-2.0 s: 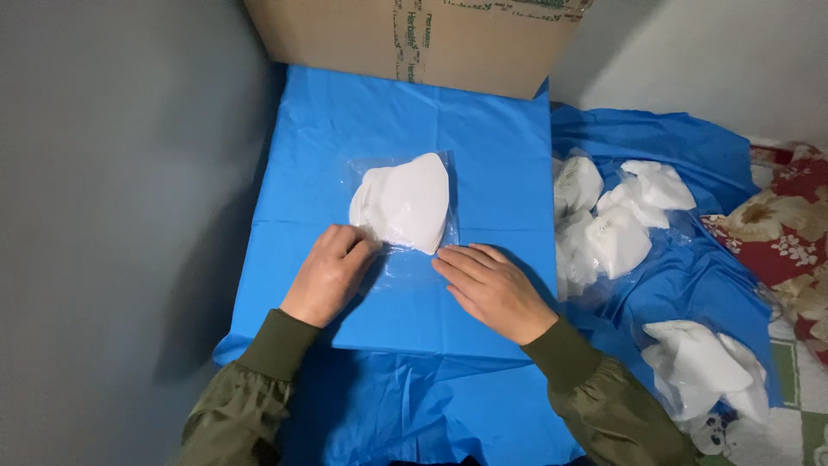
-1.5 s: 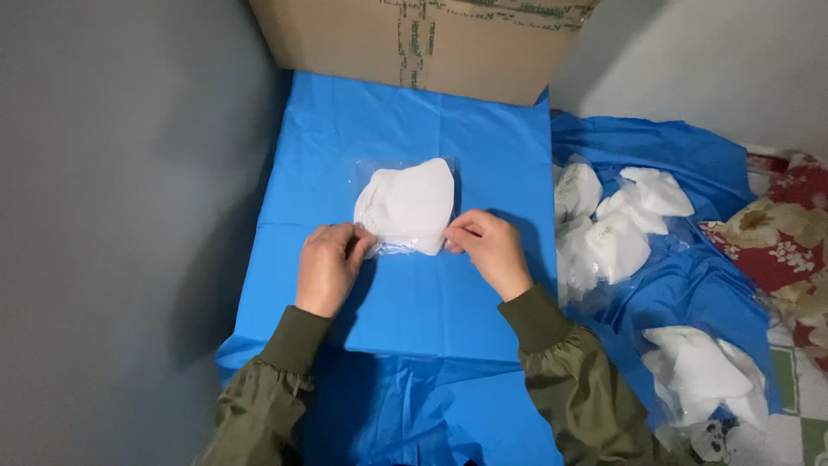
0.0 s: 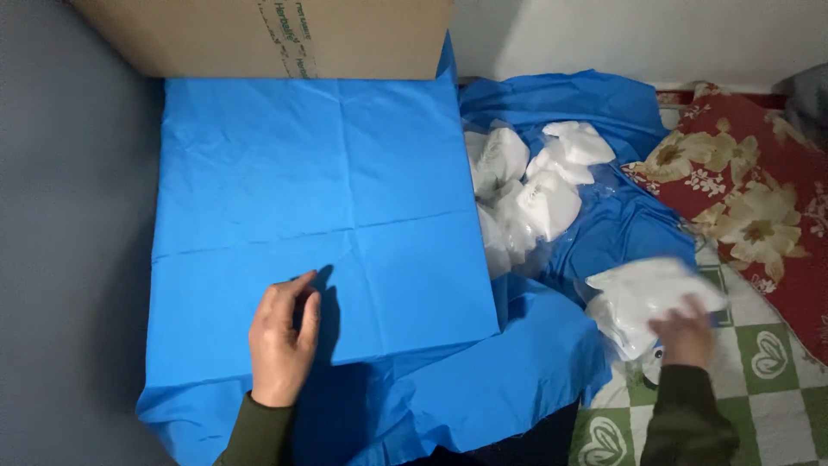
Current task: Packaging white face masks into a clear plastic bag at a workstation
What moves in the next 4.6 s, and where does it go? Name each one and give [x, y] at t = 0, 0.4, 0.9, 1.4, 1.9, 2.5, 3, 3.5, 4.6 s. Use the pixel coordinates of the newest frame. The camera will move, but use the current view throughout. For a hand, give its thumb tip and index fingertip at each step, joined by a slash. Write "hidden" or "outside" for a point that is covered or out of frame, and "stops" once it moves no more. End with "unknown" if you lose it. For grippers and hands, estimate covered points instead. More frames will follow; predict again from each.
sealed clear pack of white masks: [657, 295] [637, 290] stops
clear plastic bag: hidden hidden [496, 224] [551, 216] [372, 250] [383, 212] [253, 156] [226, 149] [226, 149]
stack of white face masks: hidden hidden [488, 224] [532, 208] [325, 255] [350, 256] [338, 270] [363, 220] [381, 161]
left hand: [313, 298]/[312, 274] [324, 300]/[323, 276] [326, 299]/[329, 278] [324, 299]/[328, 280] [328, 230]/[334, 219] [324, 205]/[333, 197] [180, 98]/[187, 105] [313, 252]/[290, 217] [334, 268]/[329, 247]
right hand: [650, 323]/[657, 314] [606, 280]/[607, 274] [482, 235]/[495, 219] [579, 220]/[591, 210] [401, 264]/[410, 218] [388, 272]/[403, 216] [408, 259]/[431, 206] [435, 223]/[452, 180] [445, 149]/[462, 119]

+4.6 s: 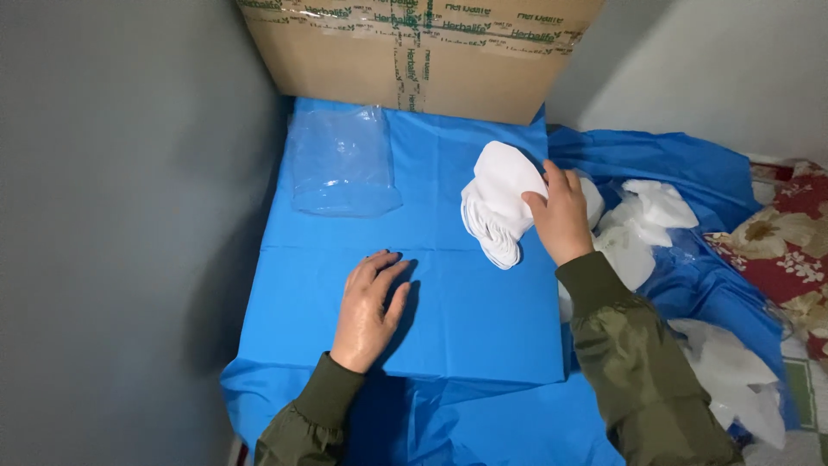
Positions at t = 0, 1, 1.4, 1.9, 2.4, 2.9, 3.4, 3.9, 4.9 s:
white face mask: hidden [519, 180] [444, 247] [422, 252] [427, 252] [427, 252] [427, 252] [427, 252] hidden
white face mask: hidden hidden hidden hidden hidden hidden [506, 184] [490, 197] [417, 255]
left hand: [408, 285]/[407, 265] [405, 282]/[407, 264] [409, 279]/[374, 230] [359, 262]/[368, 253] [366, 266]/[365, 253] [374, 265]/[367, 250] [375, 262]/[367, 250] [374, 259]/[355, 228] [364, 270]/[365, 253]
right hand: [526, 191]/[546, 165] [540, 188]/[548, 182] [487, 267]/[482, 256] [462, 264]/[445, 251] [506, 221]/[502, 203] [527, 195]/[545, 172] [529, 197]/[542, 179] [538, 202]/[533, 197] [457, 264]/[448, 240]

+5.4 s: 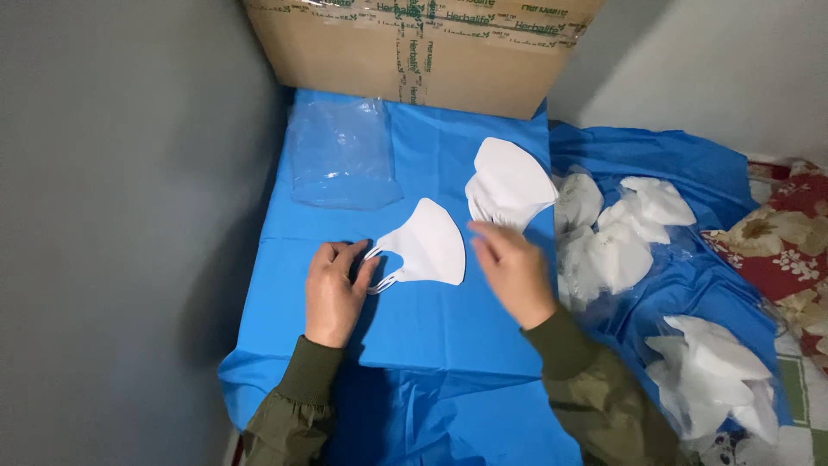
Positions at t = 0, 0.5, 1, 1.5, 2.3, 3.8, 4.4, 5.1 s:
white face mask: hidden hidden [509, 175] [454, 217] [424, 244] [429, 244] [429, 244] hidden
white face mask: hidden hidden hidden hidden hidden hidden [506, 176] [435, 229]
left hand: [376, 259]/[363, 244] [374, 251]/[364, 240] [372, 251]/[364, 242] [376, 266]/[359, 219] [366, 261]/[369, 247] [376, 250]/[367, 240] [374, 251]/[366, 239] [380, 258]/[375, 231]
right hand: [473, 241]/[467, 226] [514, 190]/[542, 154] [520, 191]/[539, 163] [504, 220]/[506, 209] [454, 251]/[448, 230] [514, 193]/[539, 152] [528, 179]/[537, 170] [479, 243]/[480, 210]

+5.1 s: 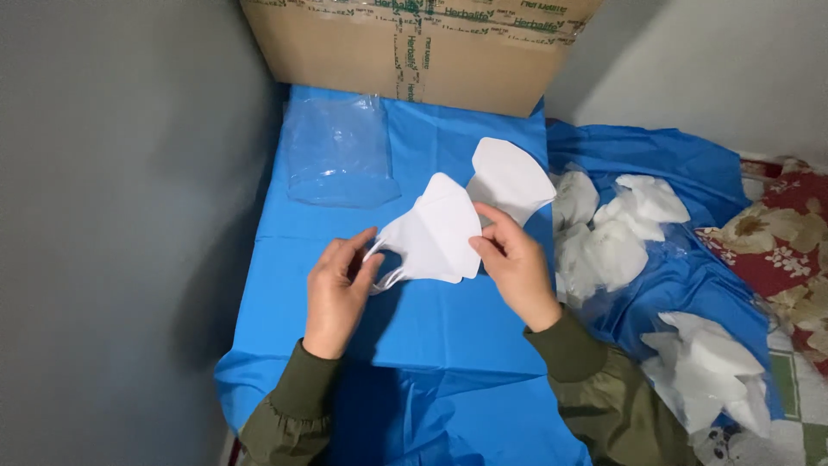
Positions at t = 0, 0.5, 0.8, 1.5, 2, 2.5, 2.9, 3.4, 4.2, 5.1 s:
white face mask: [436, 230] [420, 242] [422, 242] [426, 245] [426, 245] [426, 245] [426, 245] hidden hidden hidden
white face mask: hidden hidden hidden hidden hidden hidden [456, 213] [424, 242] stops
right hand: [477, 242]/[478, 210] [456, 246]/[446, 226] [457, 250]/[447, 238] [514, 193]/[541, 156] [516, 195]/[539, 154] [520, 195]/[531, 152] [494, 216]/[491, 203] [460, 247]/[454, 218] [497, 219]/[491, 204] [522, 190]/[540, 159]

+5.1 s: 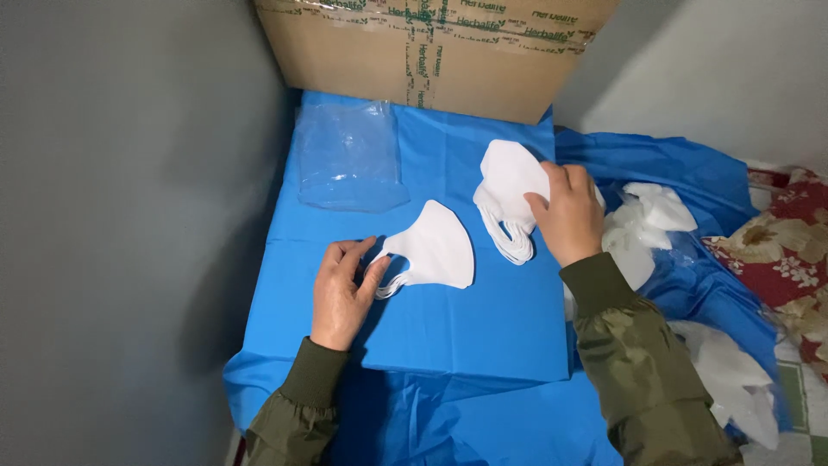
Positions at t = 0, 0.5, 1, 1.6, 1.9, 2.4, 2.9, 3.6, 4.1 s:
white face mask: [515, 180] [447, 230] [434, 244] [431, 247] [437, 247] [437, 247] [437, 247] hidden hidden
white face mask: hidden hidden hidden hidden hidden hidden [513, 183] [431, 241] [429, 246]
left hand: [387, 259]/[374, 242] [399, 282]/[368, 221] [378, 256]/[379, 236] [375, 268]/[377, 248] [387, 261]/[374, 238] [385, 255]/[373, 237] [382, 254]/[370, 233] [372, 257]/[372, 237] [370, 267]/[376, 250]
right hand: [530, 197]/[548, 166] [488, 243]/[488, 219] [474, 257]/[471, 226] [465, 260]/[458, 244] [502, 229]/[496, 216] [523, 195]/[548, 159] [542, 176]/[544, 171] [470, 248]/[464, 219] [468, 255]/[453, 240]

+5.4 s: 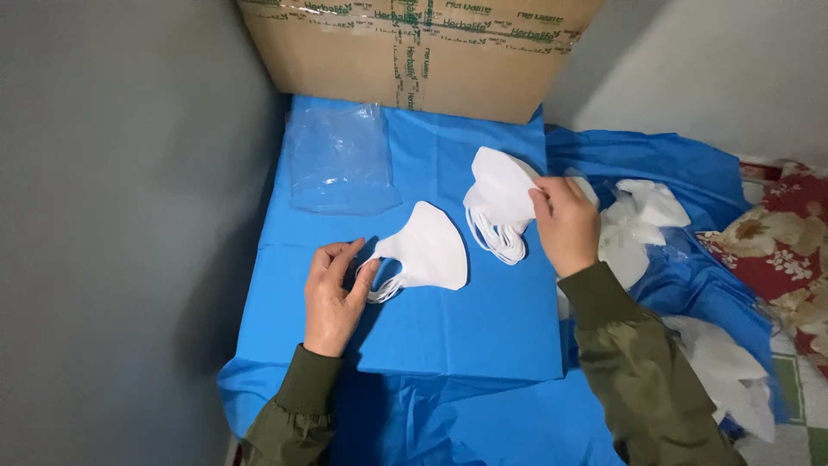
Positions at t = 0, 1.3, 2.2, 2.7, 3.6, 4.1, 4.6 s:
white face mask: [502, 188] [426, 246] [429, 248] [429, 248] hidden hidden hidden
white face mask: hidden hidden hidden [502, 186] [427, 245] stops
right hand: [531, 190]/[537, 186] [466, 251]/[456, 235] [519, 200]/[545, 167] [530, 188]/[539, 183] [459, 256]/[451, 230] [459, 262]/[448, 247] [520, 197]/[543, 151]

